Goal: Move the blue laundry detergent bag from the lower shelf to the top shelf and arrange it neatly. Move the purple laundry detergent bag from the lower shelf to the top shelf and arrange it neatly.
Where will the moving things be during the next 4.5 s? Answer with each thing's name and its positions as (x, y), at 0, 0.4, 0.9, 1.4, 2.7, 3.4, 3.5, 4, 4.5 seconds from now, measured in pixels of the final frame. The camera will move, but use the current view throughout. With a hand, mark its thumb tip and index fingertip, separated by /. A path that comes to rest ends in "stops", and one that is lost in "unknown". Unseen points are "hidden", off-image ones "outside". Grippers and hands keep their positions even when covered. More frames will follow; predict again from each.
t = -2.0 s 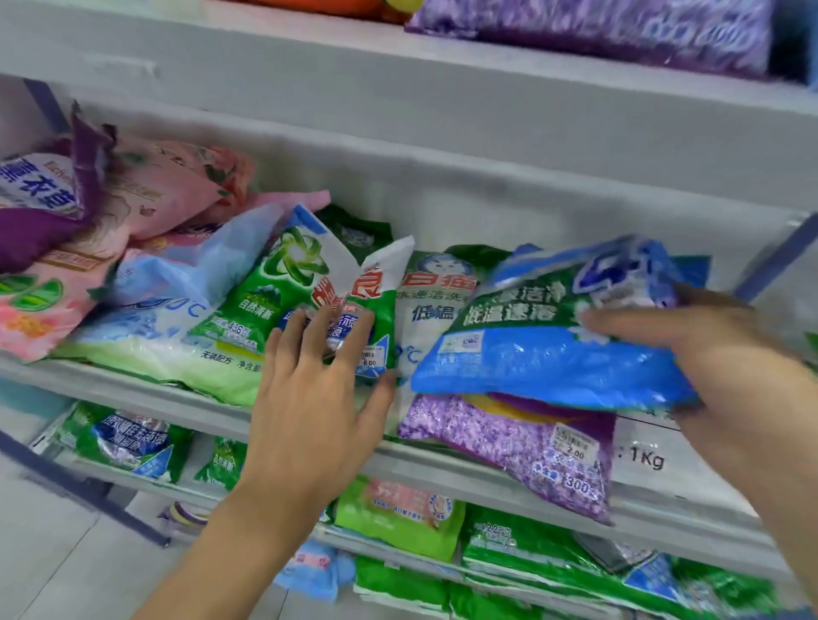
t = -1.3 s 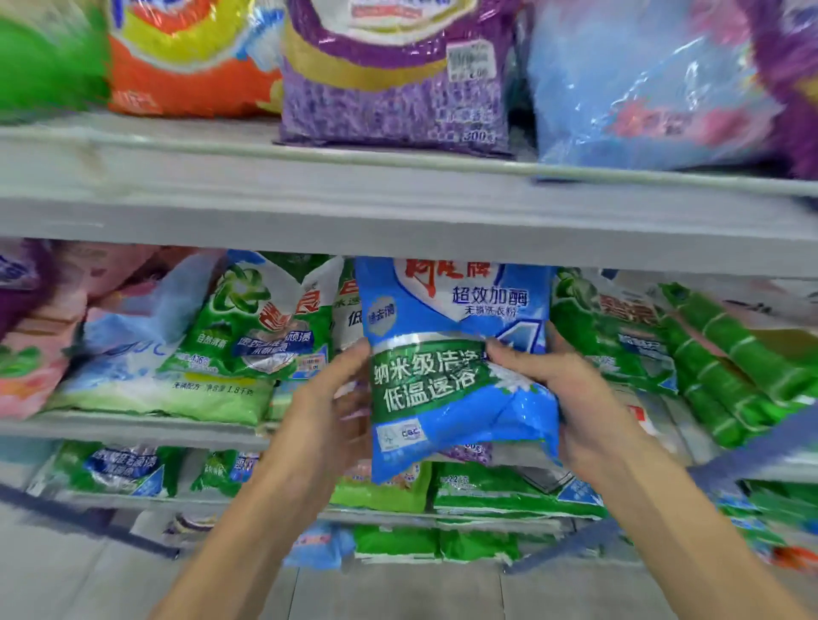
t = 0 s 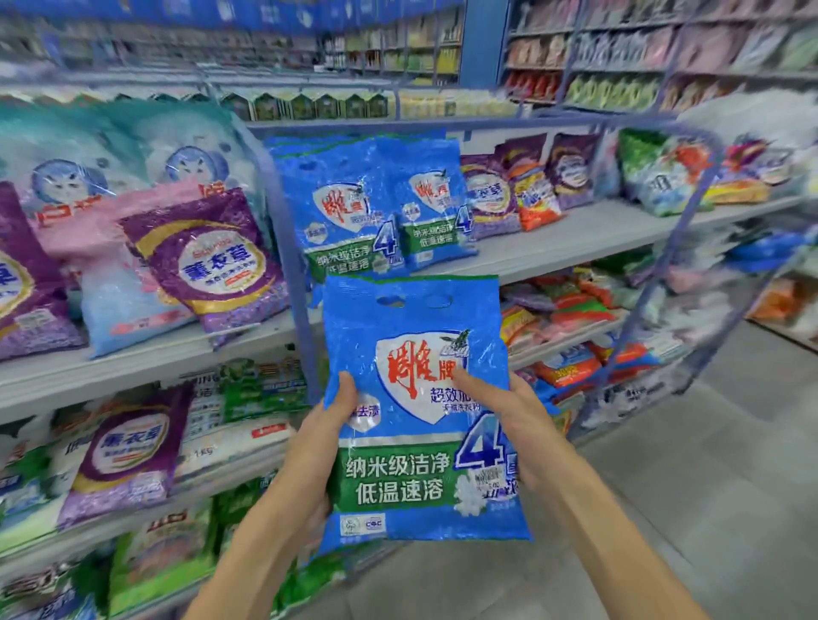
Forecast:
blue detergent bag: (419, 409) (493, 355) (486, 261) (453, 181) (440, 212) stops
left hand: (357, 366)/(378, 379) (457, 326)/(452, 324) (464, 227)/(460, 241) (439, 155)/(431, 161) (456, 238)/(425, 217) (460, 257)/(432, 227) (466, 258)/(439, 229) (541, 236)/(517, 218) (561, 196)/(549, 201)
right hand: (458, 373)/(470, 363) (528, 324)/(527, 314) (516, 223)/(512, 227) (490, 146)/(483, 150) (476, 248)/(477, 228) (494, 242)/(489, 228) (504, 242)/(496, 230) (577, 228)/(569, 220) (571, 208)/(571, 206)

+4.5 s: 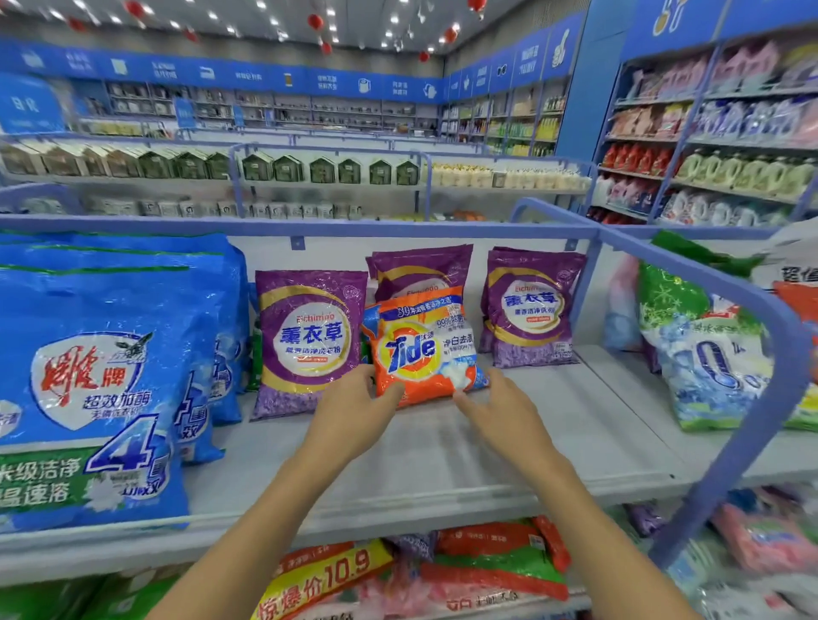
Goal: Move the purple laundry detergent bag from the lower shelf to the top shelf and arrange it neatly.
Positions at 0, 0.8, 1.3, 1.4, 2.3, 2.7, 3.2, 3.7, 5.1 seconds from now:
orange Tide detergent bag: (426, 348) (433, 386) (303, 418) (301, 420) (292, 423) stops
purple lavender detergent bag: (309, 340) (309, 340) (309, 340) (309, 340) (382, 322) (442, 346) (409, 324) (407, 326) (396, 293)
left hand: (403, 380)/(389, 380) (428, 386)/(412, 382) (268, 370)/(256, 379) (263, 372)/(249, 385) (341, 361)/(300, 339) (448, 346)/(421, 323) (382, 296)/(385, 297) (422, 370)/(401, 327) outside
right hand: (455, 393)/(473, 381) (470, 404)/(464, 377) (338, 414)/(335, 399) (331, 408)/(328, 400) (421, 304)/(412, 300) (480, 325)/(476, 322) (445, 302)/(446, 299) (455, 379)/(462, 353) outside/(575, 586)

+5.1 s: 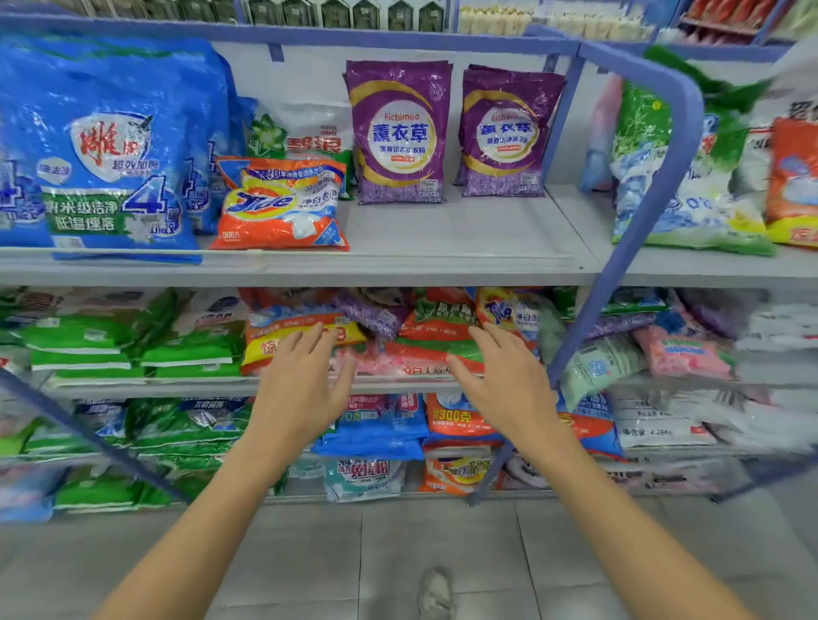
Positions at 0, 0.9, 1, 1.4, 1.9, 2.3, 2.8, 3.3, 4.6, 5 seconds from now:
purple lavender detergent bag: (373, 311) (373, 311) (373, 311) (381, 321) (380, 353) (413, 358) (478, 270) (469, 189) (507, 134) (510, 139)
left hand: (352, 363)/(332, 331) (361, 310)/(346, 298) (362, 304)/(343, 290) (365, 318)/(357, 324) (388, 383)/(386, 362) (417, 373)/(409, 362) (487, 338)/(483, 279) (452, 163)/(454, 171) (494, 185)/(479, 162) (485, 187)/(476, 170)
right hand: (452, 353)/(474, 324) (402, 313)/(402, 323) (400, 310)/(403, 326) (384, 331)/(399, 344) (409, 393)/(400, 362) (427, 382)/(423, 359) (482, 277)/(492, 256) (495, 146)/(487, 153) (503, 182)/(533, 164) (517, 200)/(536, 185)

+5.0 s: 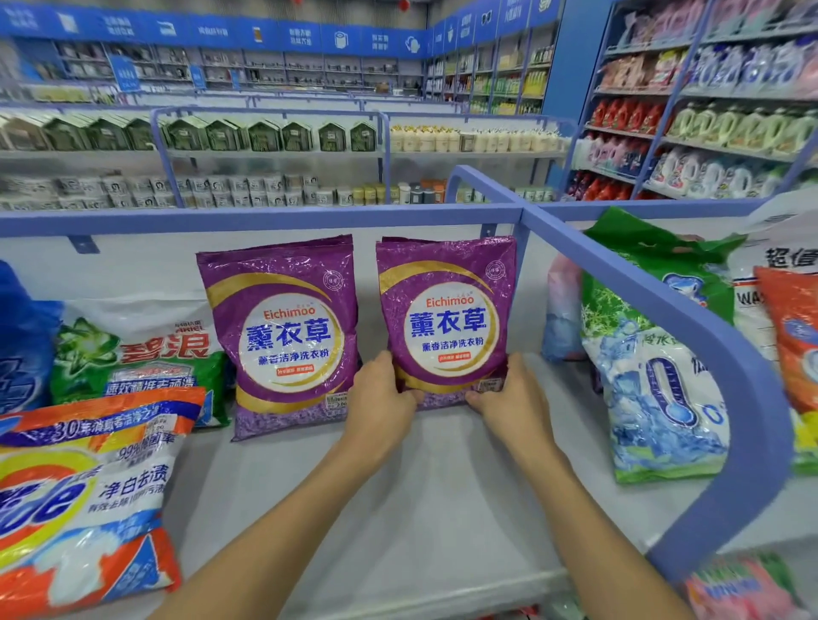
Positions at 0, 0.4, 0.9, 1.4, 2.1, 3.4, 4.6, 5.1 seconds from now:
purple lavender detergent bag: hidden hidden (758, 517) (758, 517) (758, 517) (738, 484) outside outside
left hand: (421, 392)/(406, 366) (428, 410)/(407, 382) outside/(336, 579) outside outside (745, 481)/(719, 480) outside outside
right hand: (467, 399)/(490, 372) (461, 412)/(487, 375) outside/(491, 544) outside outside (775, 547)/(764, 514) outside outside

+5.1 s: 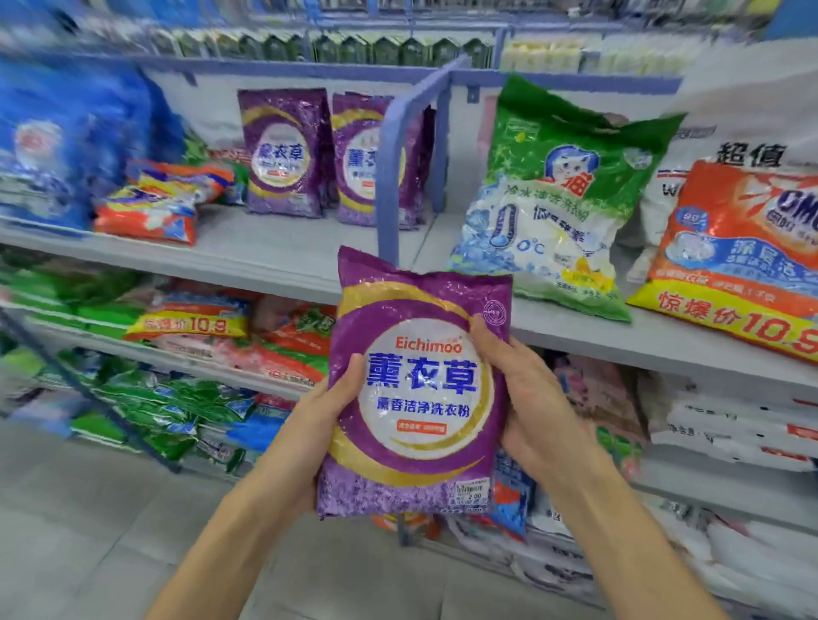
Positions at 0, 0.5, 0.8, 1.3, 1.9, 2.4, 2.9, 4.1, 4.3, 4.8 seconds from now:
purple lavender detergent bag: (415, 384) (192, 298) (191, 243) (224, 161) (272, 163) stops
left hand: (366, 356)/(394, 362) (130, 265)/(187, 279) (142, 211)/(181, 223) (180, 129)/(202, 139) (238, 125)/(245, 128) (244, 208)/(234, 183) (248, 201)/(243, 182) (196, 372)/(206, 340) (251, 405)/(260, 370) (384, 459)/(382, 434)
right hand: (466, 329)/(445, 325) (228, 222)/(237, 238) (219, 182)/(232, 182) (247, 103)/(257, 113) (295, 101)/(311, 111) (275, 222)/(296, 196) (283, 216)/(306, 199) (287, 390)/(329, 373) (363, 438)/(409, 417) (476, 478)/(507, 458)

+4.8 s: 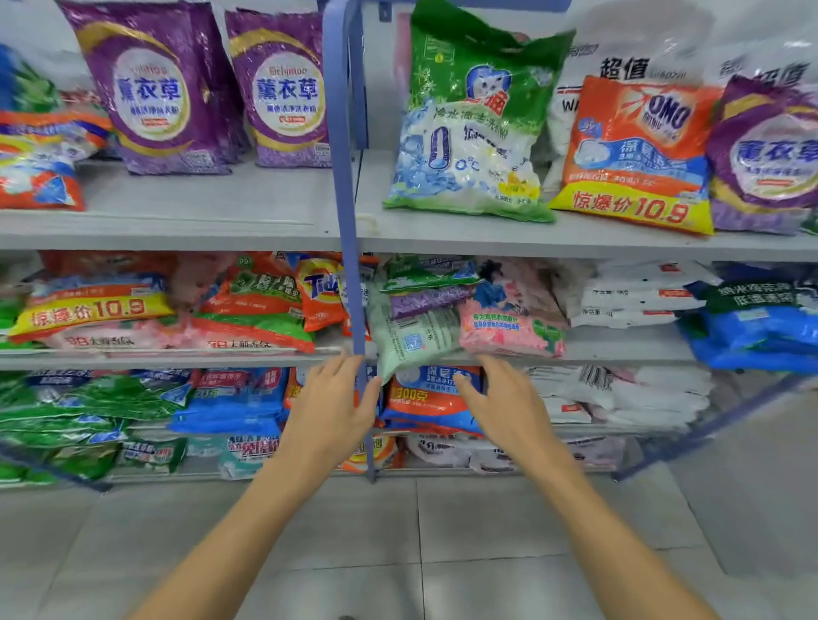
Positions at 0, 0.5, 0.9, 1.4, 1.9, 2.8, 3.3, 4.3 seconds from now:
purple lavender detergent bag: (428, 302) (428, 302) (428, 302) (431, 301) (429, 324) (461, 321) (376, 268) (210, 80)
left hand: (375, 379)/(364, 361) (398, 345)/(384, 334) (404, 308)/(389, 312) (413, 294)/(404, 304) (424, 336)/(426, 332) (441, 322)/(430, 309) (335, 269)/(346, 267) (186, 32)/(200, 46)
right hand: (459, 374)/(477, 355) (464, 336)/(480, 316) (464, 312)/(471, 295) (444, 289)/(440, 264) (451, 293)/(447, 275) (484, 322)/(468, 315) (403, 280)/(392, 258) (257, 42)/(256, 48)

